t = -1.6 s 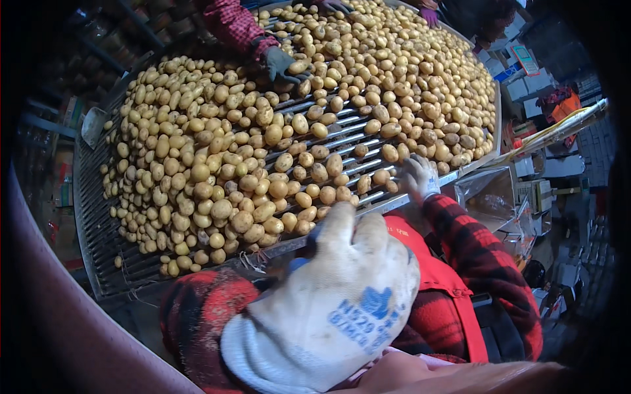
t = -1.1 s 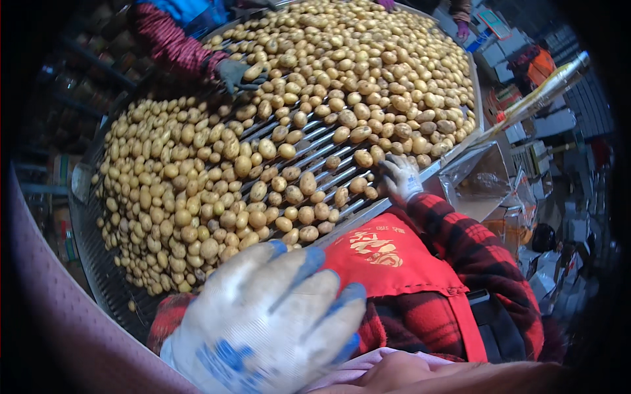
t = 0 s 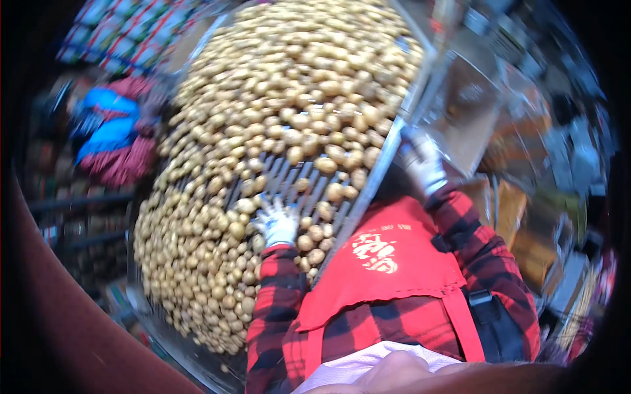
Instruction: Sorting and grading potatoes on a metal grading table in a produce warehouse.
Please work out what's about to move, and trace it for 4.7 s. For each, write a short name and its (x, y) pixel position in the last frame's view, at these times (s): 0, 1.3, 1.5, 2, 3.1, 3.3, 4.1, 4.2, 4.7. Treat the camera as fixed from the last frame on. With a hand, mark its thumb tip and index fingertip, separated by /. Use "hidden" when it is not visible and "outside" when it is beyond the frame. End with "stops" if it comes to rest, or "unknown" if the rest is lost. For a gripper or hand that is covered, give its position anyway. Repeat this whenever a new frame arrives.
round yellow potato: hidden hidden hidden (259, 197) hidden hidden (299, 215) (297, 231) (280, 241)
left hand: (292, 210)/(274, 200) (278, 199)/(266, 193) (227, 194)/(233, 179) (243, 202)/(243, 195) (246, 292)/(241, 301) (232, 258)/(222, 269) (219, 301)/(210, 307) (217, 308)/(206, 315) (243, 286)/(228, 288)
right hand: (404, 152)/(402, 134) (221, 121)/(208, 122) (224, 169)/(213, 169) (201, 168)/(190, 167) (297, 235)/(295, 236) (299, 225)/(295, 224) (282, 206)/(280, 209) (279, 224)/(279, 228) (262, 240)/(260, 247)

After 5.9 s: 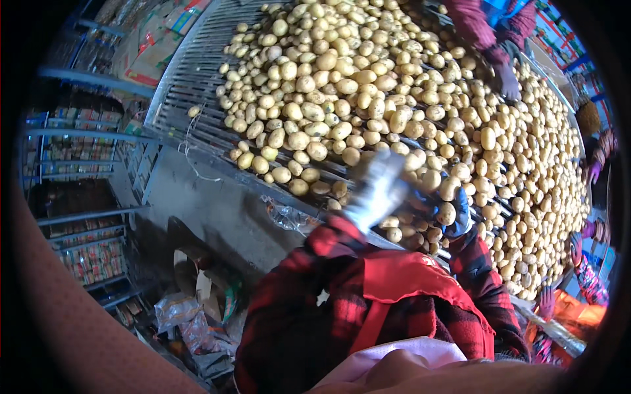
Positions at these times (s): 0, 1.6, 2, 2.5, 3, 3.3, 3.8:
round yellow potato: (446, 213) (472, 374) hidden hidden hidden hidden hidden
yellow potato: (449, 188) (466, 253) (490, 315) hidden hidden hidden hidden
left hand: (403, 186)/(400, 160) (482, 255)/(476, 250) (477, 310)/(496, 301) (433, 239)/(444, 232) (443, 249)/(452, 240) (443, 257)/(449, 244) (436, 208)/(445, 189)
right hand: (463, 187)/(435, 174) (473, 378)/(469, 380) (489, 327)/(496, 314) (465, 297)/(472, 291) (497, 276)/(506, 270) (473, 144)/(478, 126) (504, 260)/(510, 254)

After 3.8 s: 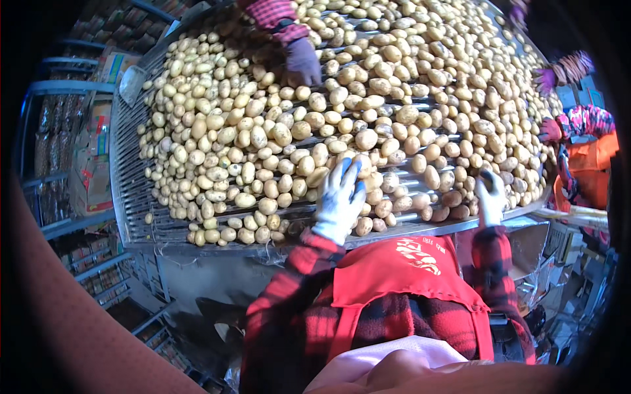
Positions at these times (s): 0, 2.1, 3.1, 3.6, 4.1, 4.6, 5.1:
oval yellow potato: hidden (420, 215) (486, 235) (504, 240) hidden hidden hidden
pair of oval potatoes: hidden hidden hidden hidden (418, 209) (419, 196) (496, 237)
left hand: (363, 187)/(360, 164) (395, 188)/(398, 161) (435, 211)/(436, 175) (323, 198)/(328, 174) (360, 169)/(342, 146) (351, 144)/(341, 119) (256, 124)/(249, 105)
right hand: (479, 182)/(483, 172) (412, 197)/(404, 181) (431, 216)/(421, 193) (510, 230)/(514, 227) (433, 198)/(418, 184) (430, 185)/(410, 165) (508, 230)/(499, 213)

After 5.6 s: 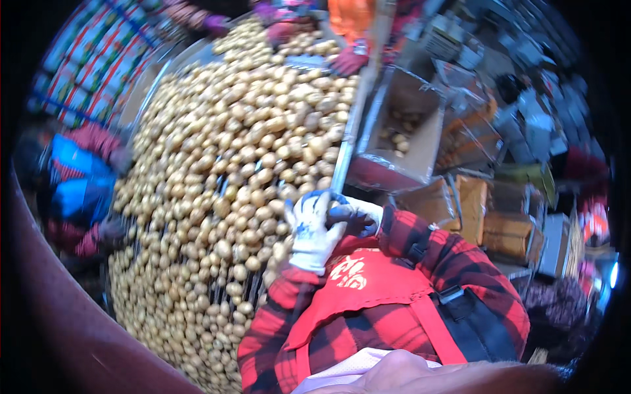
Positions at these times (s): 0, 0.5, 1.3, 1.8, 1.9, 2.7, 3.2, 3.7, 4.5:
left hand: (341, 224)/(327, 194) (344, 248)/(336, 213) (275, 237)/(246, 230) (278, 236)/(249, 230) (278, 237)/(248, 230) (271, 242)/(249, 232) (222, 197)/(223, 186) (232, 201)/(228, 190) (235, 234)/(231, 227)
right hand: (330, 210)/(309, 195) (471, 184)/(479, 178) (201, 163)/(189, 161) (234, 87)/(218, 84) (236, 115)/(217, 111) (220, 191)/(212, 182) (308, 222)/(298, 221) (458, 174)/(462, 165) (218, 193)/(212, 189)

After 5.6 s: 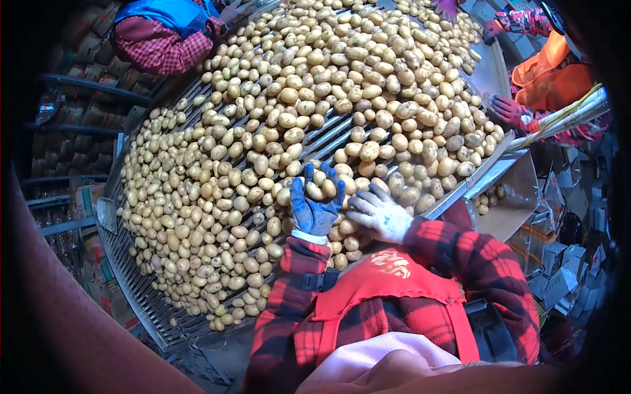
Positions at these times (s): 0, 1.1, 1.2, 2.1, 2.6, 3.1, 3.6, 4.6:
handful of small potatoes: (320, 186) (320, 208) (321, 207) (324, 204) (324, 204) (315, 199) (330, 229) (341, 253)
left hand: (298, 179)/(310, 167) (303, 197)/(312, 192) (305, 196)/(313, 192) (306, 194)/(317, 188) (310, 192)/(319, 187) (301, 186)/(310, 179) (312, 215)/(327, 210) (336, 236)/(346, 224)
right hand: (367, 229)/(351, 214) (306, 117)/(292, 107) (288, 128)/(275, 118) (359, 67)/(348, 61) (366, 110)/(362, 102) (468, 263)/(470, 257) (391, 210)/(390, 202) (428, 164)/(419, 152)

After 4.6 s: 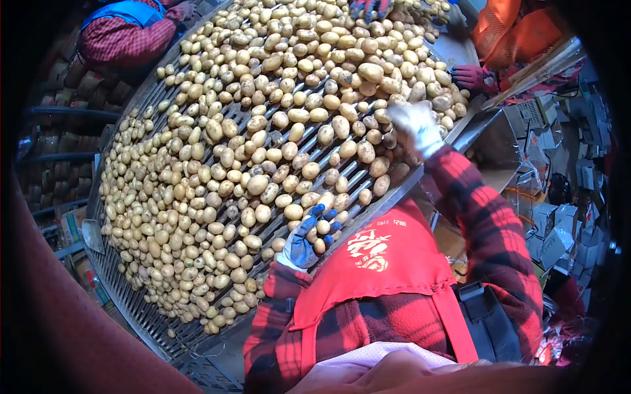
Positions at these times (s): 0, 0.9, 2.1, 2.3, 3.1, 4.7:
handful of small potatoes: (319, 234) (309, 237) (302, 220) (296, 228) (352, 187) hidden
small yellow potato: hidden hidden (403, 145) (414, 158) (540, 151) hidden
left hand: (311, 217)/(321, 204) (296, 227)/(304, 211) (287, 206)/(294, 191) (287, 208)/(295, 204) (350, 158)/(362, 154) (395, 194)/(413, 174)
right hand: (399, 133)/(388, 121) (389, 154)/(392, 151) (406, 144)/(402, 133) (410, 174)/(407, 150) (545, 157)/(540, 156) (523, 149)/(520, 144)

